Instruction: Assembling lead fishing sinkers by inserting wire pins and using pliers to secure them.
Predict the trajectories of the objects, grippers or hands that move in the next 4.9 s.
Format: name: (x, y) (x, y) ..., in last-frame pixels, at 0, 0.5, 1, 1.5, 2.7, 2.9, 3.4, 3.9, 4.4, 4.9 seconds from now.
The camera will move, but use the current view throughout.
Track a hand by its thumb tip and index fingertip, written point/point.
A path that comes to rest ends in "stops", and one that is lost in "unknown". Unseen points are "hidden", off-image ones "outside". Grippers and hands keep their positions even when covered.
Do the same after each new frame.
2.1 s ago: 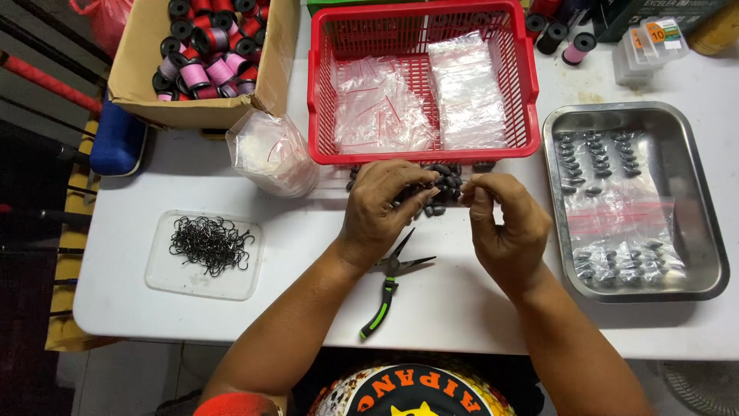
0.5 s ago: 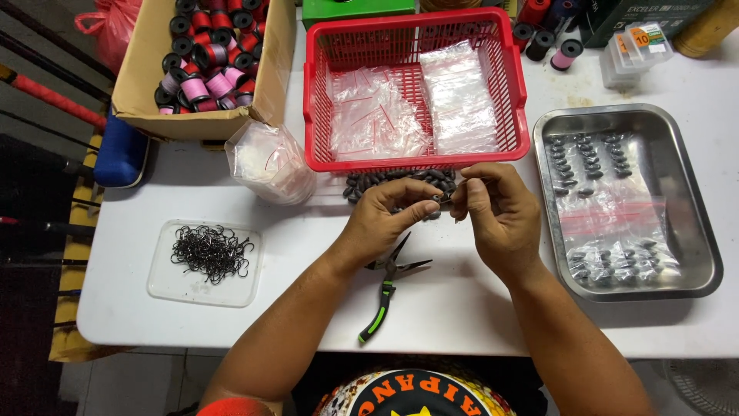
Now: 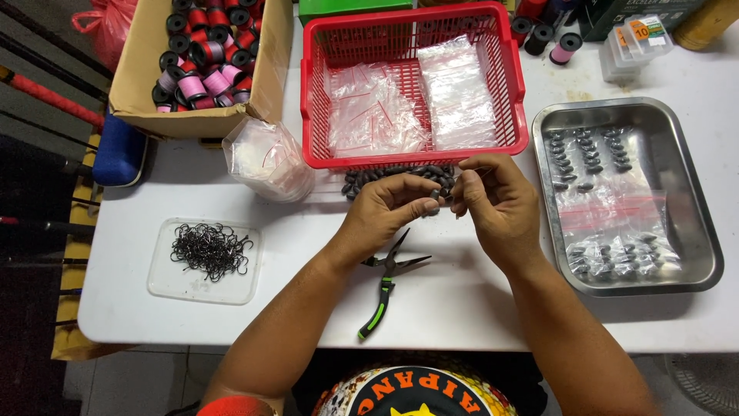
thin metal wire pin: (455, 181) (455, 183) (462, 177) (465, 185) (451, 213) (448, 210) stops
right hand: (466, 173)/(459, 169) (464, 173)/(457, 168) (458, 178)/(455, 172) (457, 178)/(455, 175) (464, 175)/(464, 181) (457, 176)/(461, 177) (451, 182)/(457, 185) (446, 183)/(451, 190) (452, 184)/(455, 191) (456, 186)/(456, 193)

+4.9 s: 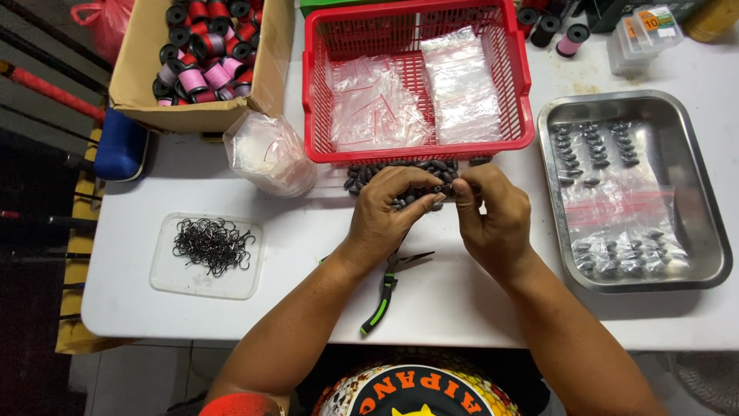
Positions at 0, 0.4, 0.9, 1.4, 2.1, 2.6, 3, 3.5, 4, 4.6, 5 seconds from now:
left hand: (441, 192)/(441, 177) (442, 193)/(444, 178) (443, 193)/(451, 178) (444, 193)/(456, 181) (448, 200)/(444, 184) (445, 198)/(441, 183) (445, 198)/(441, 185) (447, 199)/(445, 185) (447, 196)/(448, 184) (440, 196)/(450, 189) (435, 193)/(448, 191)

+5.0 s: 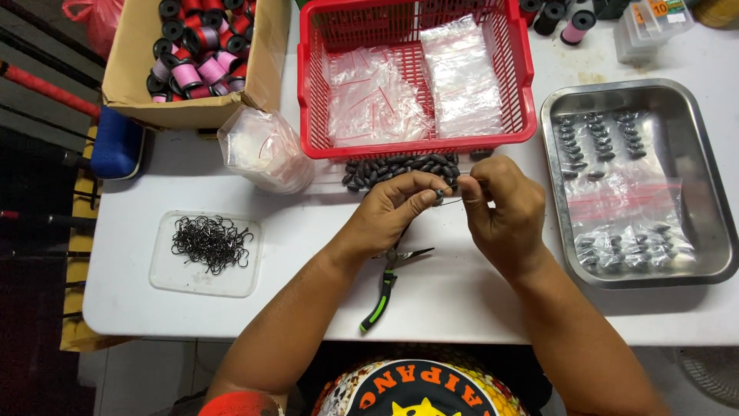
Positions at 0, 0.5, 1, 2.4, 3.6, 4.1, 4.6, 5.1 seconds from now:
thin metal wire pin: (451, 202) (448, 203) (452, 204) hidden (470, 175) (471, 198) (475, 207) (459, 200)
left hand: (434, 190)/(447, 187) (434, 188)/(448, 186) (444, 201)/(449, 181) (441, 206)/(442, 190) (451, 209)/(447, 194) (444, 193)/(443, 178) (444, 195)/(441, 178) (447, 202)/(444, 185)
right hand: (463, 174)/(473, 185) (451, 178)/(462, 188) (446, 176)/(462, 190) (448, 176)/(448, 166) (473, 176)/(483, 188) (485, 171)/(472, 184) (472, 178)/(461, 189) (459, 180)/(463, 185)

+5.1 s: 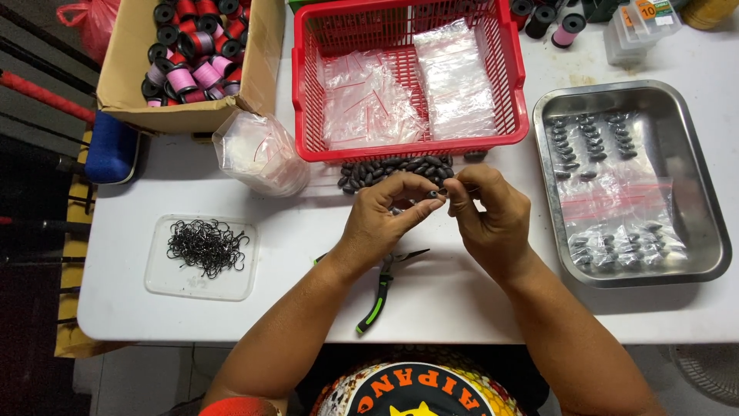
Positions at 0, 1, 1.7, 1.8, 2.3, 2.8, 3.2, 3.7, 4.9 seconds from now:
right hand: (452, 181)/(456, 186) (455, 183)/(455, 188) (448, 181)/(449, 185) (458, 181)/(458, 189) (436, 187)/(444, 195) (452, 180)/(455, 186) (453, 179)/(456, 186) (453, 179)/(456, 184) (444, 184)/(452, 190)

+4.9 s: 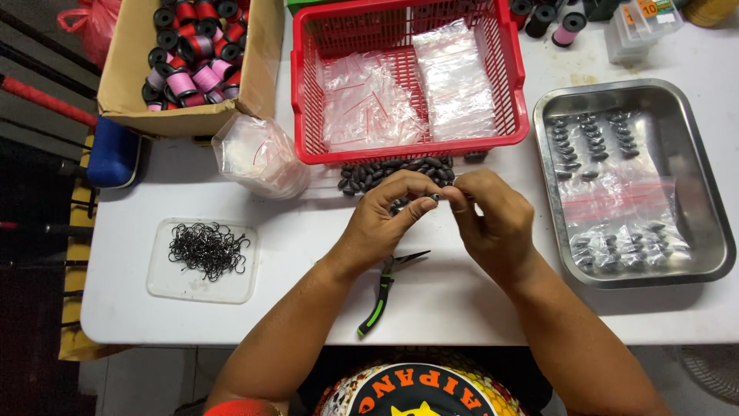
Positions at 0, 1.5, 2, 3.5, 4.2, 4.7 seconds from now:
gray oval lead sinker: (435, 196) (434, 200) (437, 200) hidden (406, 170) (411, 180)
thin metal wire pin: (449, 196) (450, 208) (456, 208) (494, 192) stops
left hand: (436, 197)/(442, 188) (440, 207)/(439, 188) (438, 201)/(443, 190) (420, 193)/(422, 184) (414, 179)/(409, 160) (422, 183)/(410, 172)
right hand: (443, 186)/(452, 192) (441, 188)/(450, 196) (446, 184)/(453, 195) (488, 163)/(476, 183) (491, 160)/(481, 164) (495, 156)/(484, 157)

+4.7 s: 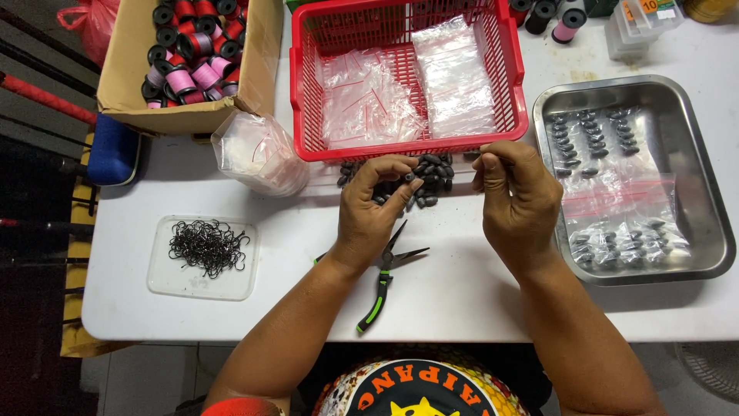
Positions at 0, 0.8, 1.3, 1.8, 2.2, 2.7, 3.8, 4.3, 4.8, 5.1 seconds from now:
gray oval lead sinker: (410, 177) (416, 186) (423, 187) (427, 183) (428, 184) (428, 185) (430, 188) stops
thin metal wire pin: (491, 186) (464, 183) (437, 186) (442, 186) (439, 187) (436, 186) (439, 188) stops
left hand: (421, 180)/(409, 169) (427, 185)/(418, 176) (426, 190)/(421, 180) (428, 189)/(425, 176) (430, 191)/(420, 177) (428, 192)/(421, 179) (433, 194)/(430, 180) (435, 190)/(438, 178) stops
right hand: (493, 152)/(482, 153) (472, 166)/(465, 165) (451, 187)/(443, 183) (452, 182)/(446, 175) (449, 182)/(443, 178) (446, 184)/(441, 181) (446, 179)/(444, 177) (444, 180)/(443, 179) (450, 176)/(445, 175) (444, 176)/(443, 180)

